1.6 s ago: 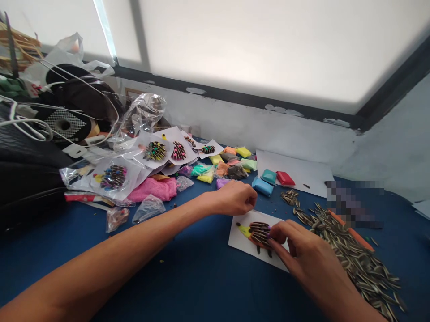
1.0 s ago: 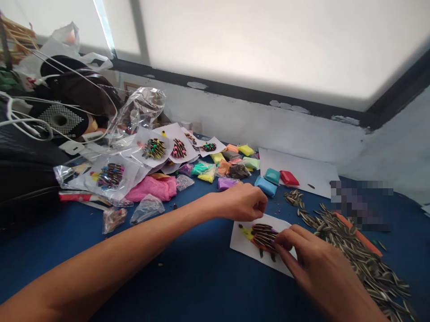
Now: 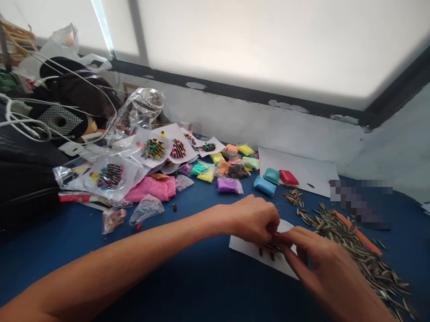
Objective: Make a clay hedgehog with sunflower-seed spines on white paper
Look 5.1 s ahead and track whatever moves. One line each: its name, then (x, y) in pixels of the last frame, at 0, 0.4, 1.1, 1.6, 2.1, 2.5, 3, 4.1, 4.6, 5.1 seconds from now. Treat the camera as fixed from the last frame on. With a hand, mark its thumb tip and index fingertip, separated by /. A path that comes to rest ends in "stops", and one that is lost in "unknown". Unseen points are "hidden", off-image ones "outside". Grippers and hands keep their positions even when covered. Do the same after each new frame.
paper card with clay and seed hedgehog: (262, 248) (262, 248) (262, 248) (262, 248) (262, 248) (270, 239) (273, 239) (303, 213) (254, 176) (223, 154)
left hand: (270, 239)/(269, 241) (270, 229)/(271, 232) (266, 208)/(268, 212) (257, 204)/(260, 207) (251, 200)/(255, 204) (243, 206)/(249, 207) (245, 206)/(247, 209) (248, 185)/(254, 186) (265, 224)/(266, 223) (269, 225)/(278, 218)
right hand: (284, 242)/(272, 242) (284, 238)/(281, 241) (277, 237)/(279, 244) (284, 238)/(268, 234) (300, 234)/(299, 243) (292, 230)/(291, 237) (288, 232)/(296, 247) (318, 212)/(310, 217) unknown

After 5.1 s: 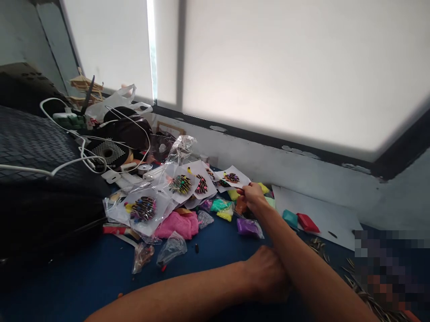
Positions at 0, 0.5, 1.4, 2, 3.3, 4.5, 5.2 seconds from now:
paper card with clay and seed hedgehog: (246, 199) (224, 179) stops
blank white paper sheet: (317, 216) (317, 216) (317, 216) (317, 216) (317, 216) hidden (331, 219)
teal clay packet: (290, 218) (290, 218) (290, 218) (290, 218) (296, 233) hidden (301, 236)
left hand: (293, 282)/(303, 274) (300, 280)/(309, 266) (268, 248)/(272, 242) (261, 246)/(262, 241) (260, 247)/(262, 246) (259, 247)/(262, 244) (297, 213)/(294, 208)

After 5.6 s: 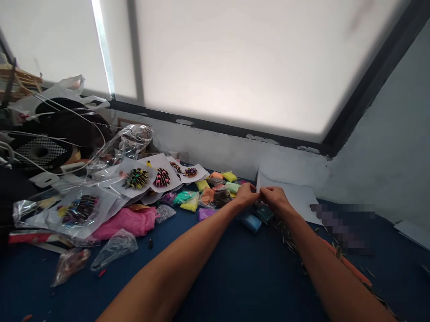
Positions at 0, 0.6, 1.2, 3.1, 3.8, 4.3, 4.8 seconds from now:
left hand: (261, 198)/(255, 190) (259, 197)/(258, 191) (262, 204)/(262, 192) (258, 189)/(257, 195) (257, 187)/(256, 193) (254, 194)/(258, 194) (259, 191)/(258, 195)

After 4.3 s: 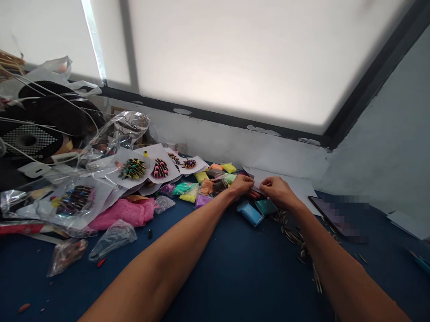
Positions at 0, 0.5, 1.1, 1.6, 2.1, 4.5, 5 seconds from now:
blank white paper sheet: (288, 186) (287, 185) (289, 185) (283, 182) (284, 181) (257, 169) (265, 161)
left hand: (255, 186)/(259, 186) (259, 182)/(258, 186) (262, 187)/(260, 188) (254, 187)/(260, 185) (262, 179)/(258, 186) (243, 170)/(247, 176) (260, 128)/(261, 140)
right hand: (257, 187)/(259, 185) (255, 190)/(257, 187) (259, 188)/(261, 185) (265, 185)/(269, 182) (266, 184)/(270, 180) unknown

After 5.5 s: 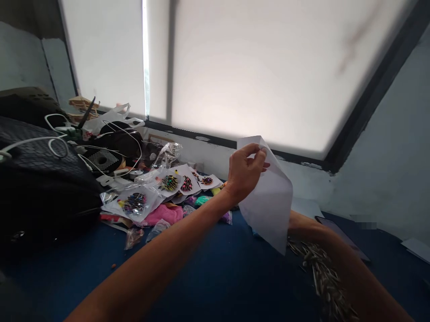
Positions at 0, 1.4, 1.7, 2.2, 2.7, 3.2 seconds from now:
blank white paper sheet: (267, 199) (339, 175) (240, 221) (221, 265) (241, 277) (258, 296)
left hand: (266, 150)/(266, 158) (256, 208)/(267, 202) (231, 177)/(231, 188) (236, 208)/(233, 218) (224, 224)/(232, 227) (226, 258)/(233, 260)

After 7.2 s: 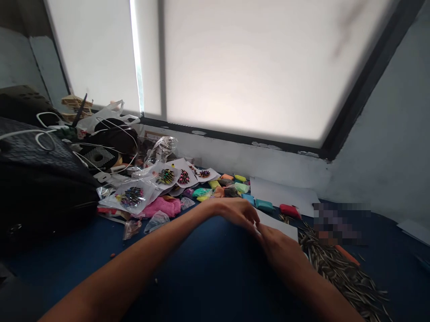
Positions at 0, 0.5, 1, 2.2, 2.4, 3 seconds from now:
blank white paper sheet: (277, 228) (268, 208) (269, 234) (256, 194) (262, 197) (256, 224)
left hand: (255, 226)/(256, 228) (256, 177)/(252, 177) (251, 191)/(248, 193) (239, 173)/(240, 177) (241, 182)/(243, 184) (235, 198)/(232, 200)
right hand: (256, 232)/(251, 228) (295, 203)/(296, 205) (289, 206)/(291, 211) (278, 209)/(279, 209) (275, 212)/(277, 209) (276, 221)/(277, 229)

